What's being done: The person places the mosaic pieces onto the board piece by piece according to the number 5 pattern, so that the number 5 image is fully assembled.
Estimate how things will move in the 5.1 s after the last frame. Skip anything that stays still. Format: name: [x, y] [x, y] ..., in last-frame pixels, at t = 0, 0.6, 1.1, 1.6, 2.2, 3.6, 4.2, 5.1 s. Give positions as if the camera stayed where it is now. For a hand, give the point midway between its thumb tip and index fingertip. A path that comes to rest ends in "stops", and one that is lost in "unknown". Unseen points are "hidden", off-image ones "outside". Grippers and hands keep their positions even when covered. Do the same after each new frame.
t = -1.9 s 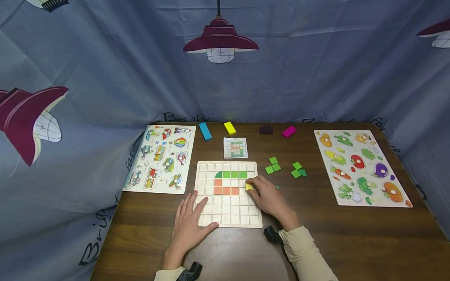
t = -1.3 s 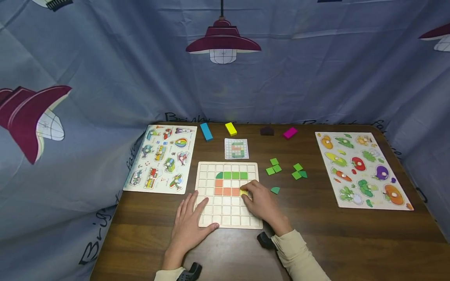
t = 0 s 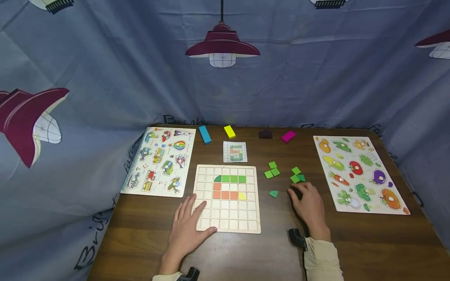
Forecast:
light green square tile: [295, 179] [290, 186] [276, 192] [242, 204] stops
light green square tile: [296, 170] [296, 170] [296, 170] [296, 170] [296, 170] [288, 174] [244, 214] [243, 214]
right hand: [296, 188] [295, 189] [281, 196] [247, 209] [246, 210] [293, 177] [248, 219] [249, 222]

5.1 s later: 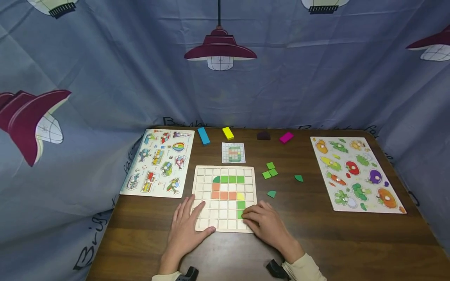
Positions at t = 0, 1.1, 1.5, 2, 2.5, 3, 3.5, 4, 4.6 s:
dark green quarter-circle tile: [271, 194] [272, 194] [272, 195] [263, 202] [241, 223] stops
right hand: [247, 221] [276, 197] [277, 194] [265, 203] [244, 229] [243, 228] [251, 221] [277, 179] [280, 184]

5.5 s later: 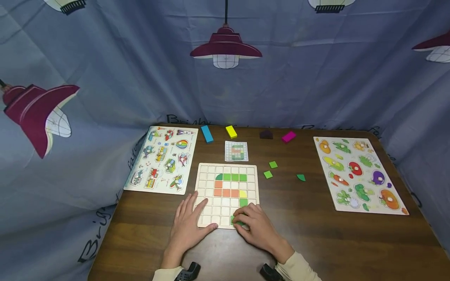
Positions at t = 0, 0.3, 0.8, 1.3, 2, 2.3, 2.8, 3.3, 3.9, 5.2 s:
light green square tile: [268, 174] [268, 174] [268, 174] [267, 174] [268, 176] [266, 177] [234, 207] [225, 221] stops
right hand: [238, 226] [237, 227] [263, 199] [273, 181] [273, 177] [271, 180] [239, 213] [230, 226] [230, 226] [307, 178]

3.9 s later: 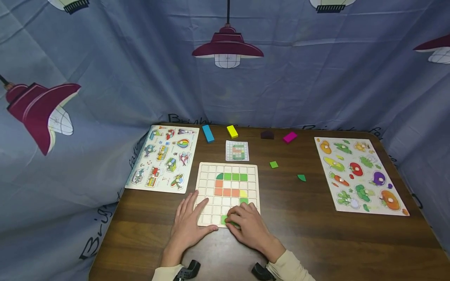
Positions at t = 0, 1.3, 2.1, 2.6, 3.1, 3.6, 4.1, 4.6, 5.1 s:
dark green quarter-circle tile: [302, 177] [302, 179] [233, 208] [217, 218] stops
right hand: [230, 225] [308, 178] [236, 208] [217, 222] [217, 223] [220, 223] [265, 195] [280, 168] [280, 166]

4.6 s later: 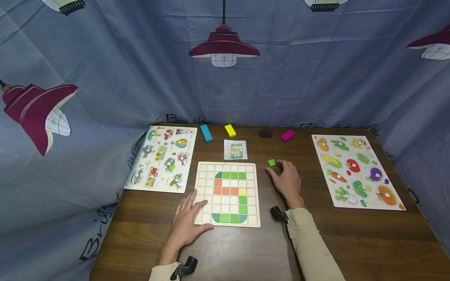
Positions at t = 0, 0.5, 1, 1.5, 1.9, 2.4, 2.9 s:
light green square tile: [271, 162] [272, 165] [265, 170] [226, 201] [216, 207] stops
right hand: [278, 166] [278, 164] [270, 172] [231, 205] [219, 214] stops

